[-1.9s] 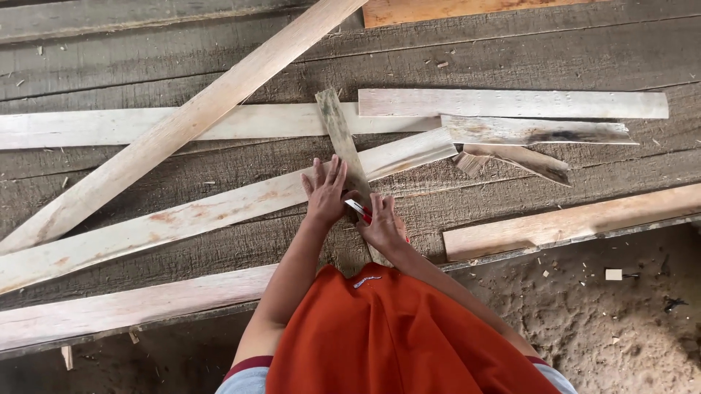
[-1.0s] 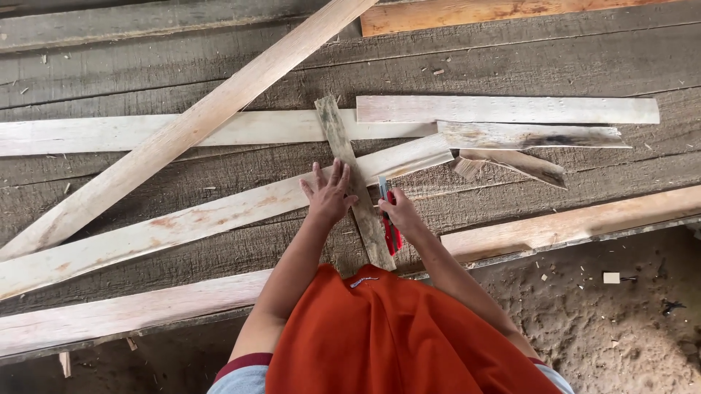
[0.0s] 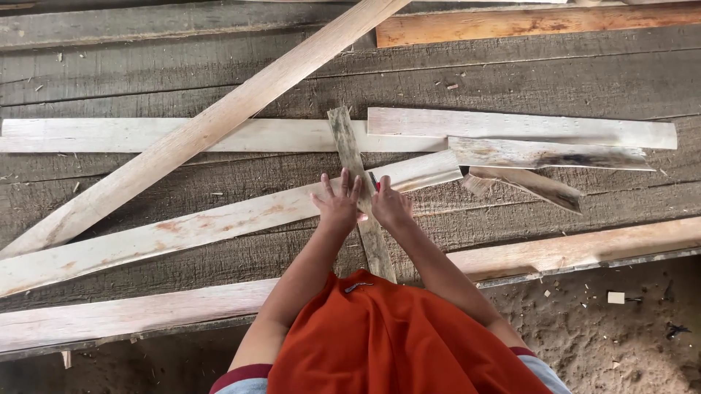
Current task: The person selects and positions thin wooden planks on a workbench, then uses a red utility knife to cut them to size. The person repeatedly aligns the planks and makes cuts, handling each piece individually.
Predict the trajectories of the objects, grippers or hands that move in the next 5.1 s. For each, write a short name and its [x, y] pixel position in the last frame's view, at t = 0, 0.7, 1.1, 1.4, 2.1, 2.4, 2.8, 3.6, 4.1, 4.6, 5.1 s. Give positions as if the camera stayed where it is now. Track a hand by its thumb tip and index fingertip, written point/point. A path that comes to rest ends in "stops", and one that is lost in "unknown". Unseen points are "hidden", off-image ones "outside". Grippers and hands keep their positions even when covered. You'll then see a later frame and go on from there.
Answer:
red utility knife: [378, 187] [368, 183] [384, 219] [376, 218] [371, 180] [371, 182] [385, 217] [392, 236] [369, 183] [380, 209] [383, 211]
right hand: [374, 194]/[378, 190] [366, 196]/[368, 189] [375, 212]/[373, 205] [379, 231]/[378, 223] [370, 190]/[371, 187] [367, 194]/[369, 188] [369, 203]/[370, 197] [382, 226]/[385, 216] [364, 189]/[369, 186] [368, 193]/[368, 188] [384, 221]/[383, 219]

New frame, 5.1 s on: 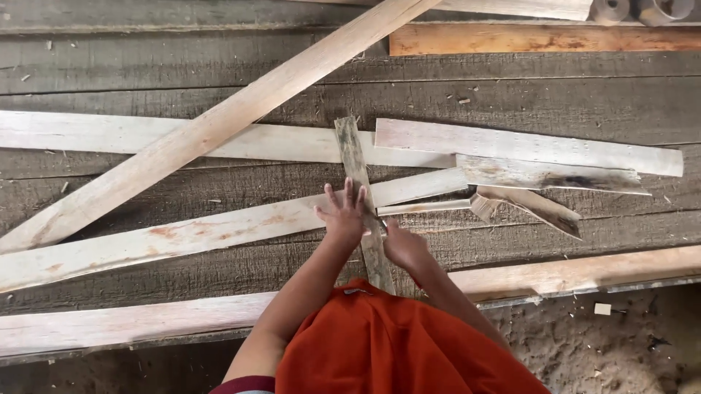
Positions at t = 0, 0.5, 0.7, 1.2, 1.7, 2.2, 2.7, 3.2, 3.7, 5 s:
red utility knife: [388, 230] [408, 244] [408, 244] [408, 244] [399, 238] [382, 207] [440, 239] stops
pale plank with orange stains: [183, 235] [182, 238] [183, 238] [182, 239] [183, 238] [183, 237] [181, 239] [149, 244] [148, 249] [98, 104]
gray wooden guide stick: [366, 207] [365, 206] [365, 206] [364, 205] [365, 206] [364, 204] [367, 206] [368, 209] [397, 211] [392, 171]
short pale wood offcut: [418, 185] [418, 185] [423, 187] [446, 182] stops
left hand: [369, 234]/[362, 192] [368, 233]/[362, 192] [368, 233]/[361, 192] [368, 233]/[361, 193] [370, 233]/[363, 192] [367, 232]/[362, 192] [369, 233]/[360, 191] [337, 223]/[341, 190] [344, 229]/[353, 193] [281, 118]/[278, 118]
right hand: [388, 241]/[387, 237] [419, 201]/[432, 197] [433, 190]/[444, 199] [462, 194]/[481, 184] [388, 213]/[391, 212] [372, 210]/[377, 210] [381, 220]/[378, 206] [362, 238]/[369, 208] [378, 204]/[377, 199] [317, 119]/[320, 102]

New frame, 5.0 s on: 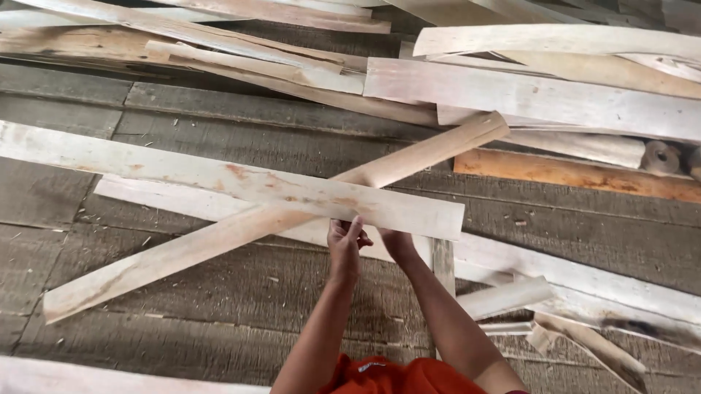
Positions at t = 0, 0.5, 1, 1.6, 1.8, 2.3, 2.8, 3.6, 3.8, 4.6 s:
pale plank with orange stains: [203, 177] [191, 153] [195, 155] [206, 137] [206, 137] [206, 137] [206, 137] [188, 126] [181, 124] [159, 115]
long tan plank: [279, 213] [274, 224] [295, 254] stops
left hand: [359, 217]/[354, 216] [341, 184]/[338, 187] [323, 176]/[323, 180] [347, 219]/[332, 206] [351, 243]/[340, 229] [279, 239]/[285, 211] [260, 193]/[261, 172] [265, 162]/[252, 145] [265, 159]/[254, 144] [259, 156]/[239, 144]
right hand: [380, 215]/[385, 200] [344, 226]/[346, 213] [411, 193]/[413, 189] [384, 199]/[391, 190] [363, 228]/[365, 219] [283, 221]/[281, 218] [277, 178]/[284, 171] [271, 155]/[269, 140] [316, 153]/[325, 140] [341, 157]/[356, 151]

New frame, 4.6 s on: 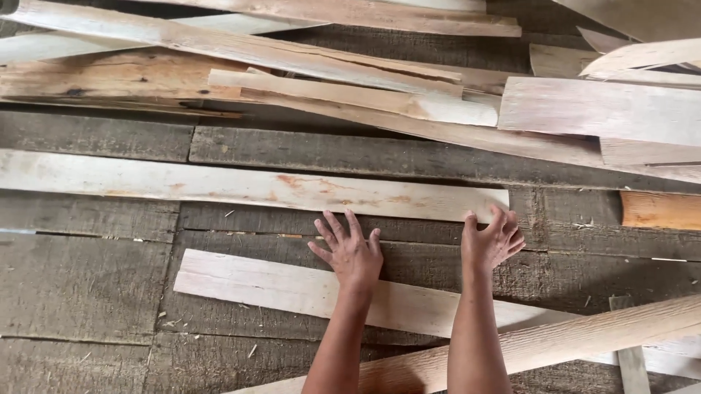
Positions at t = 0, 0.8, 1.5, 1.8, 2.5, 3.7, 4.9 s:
pale plank with orange stains: [246, 187] [236, 184] [248, 186] [238, 187] [224, 190] [170, 179] [176, 181]
left hand: [379, 231]/[348, 213] [372, 231]/[342, 208] [366, 232]/[354, 212] [360, 233]/[355, 217] [362, 232]/[341, 215] [345, 219]/[305, 200] [342, 217]/[309, 202]
right hand: [472, 217]/[493, 210] [482, 219]/[495, 209] [498, 234]/[504, 217] [489, 232]/[495, 216] [471, 230]/[474, 214] [407, 210]/[413, 199] [409, 205]/[420, 197]

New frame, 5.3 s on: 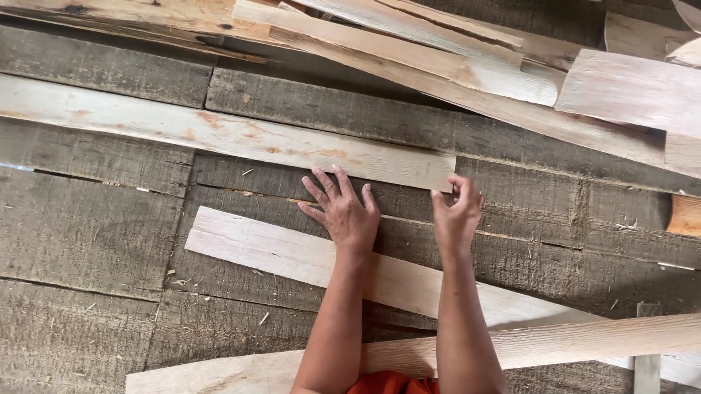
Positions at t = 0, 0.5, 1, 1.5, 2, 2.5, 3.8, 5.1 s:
pale plank with orange stains: [181, 126] [183, 125] [200, 98] stops
long tan plank: [455, 353] [455, 353] [455, 353] [446, 357] outside outside [542, 390] [542, 390]
pinkish white plank: [683, 359] [683, 359] [683, 359] [683, 359] [683, 359] [683, 359] outside outside
left hand: [369, 188]/[335, 168] [370, 186]/[336, 167] [390, 249]/[390, 228] [433, 369]/[443, 329] [483, 367]/[476, 361] outside [579, 368]/[574, 357] outside
right hand: [436, 193]/[450, 180] [427, 190]/[440, 178] [441, 237]/[446, 221] [471, 369]/[470, 336] outside/[579, 384] [605, 378]/[601, 363] [654, 334]/[665, 328] outside

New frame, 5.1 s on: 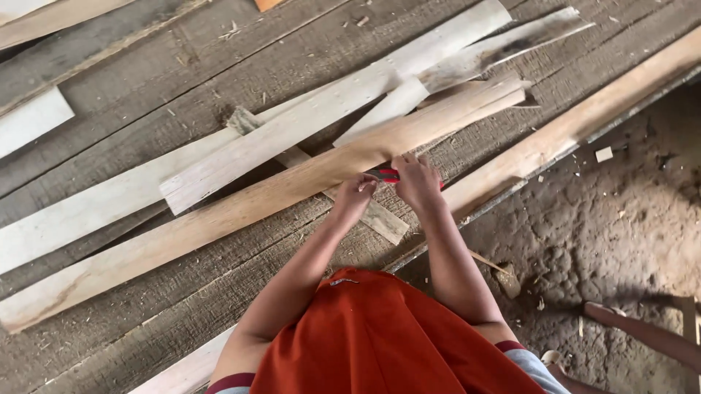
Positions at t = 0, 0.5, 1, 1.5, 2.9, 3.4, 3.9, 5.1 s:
red utility knife: [396, 176] [397, 160] [341, 134] [266, 142] [204, 77] [230, 65] [229, 60] [249, 43]
pinkish white plank: [337, 102] [337, 101] [311, 109] [225, 131] [82, 152] [86, 142] [97, 134] [99, 138]
left hand: [376, 189]/[380, 184] [314, 148]/[297, 125] [282, 153]/[264, 111] [190, 188]/[165, 168] [90, 168]/[97, 166] [87, 159]/[94, 159] [73, 150]/[95, 153] [154, 120]/[129, 95]
right hand: [400, 186]/[395, 171] [386, 166]/[389, 161] [330, 118]/[345, 116] [261, 125]/[273, 121] [213, 94]/[223, 74] [236, 79]/[244, 60] [240, 74]/[245, 56] [257, 57]/[266, 45]

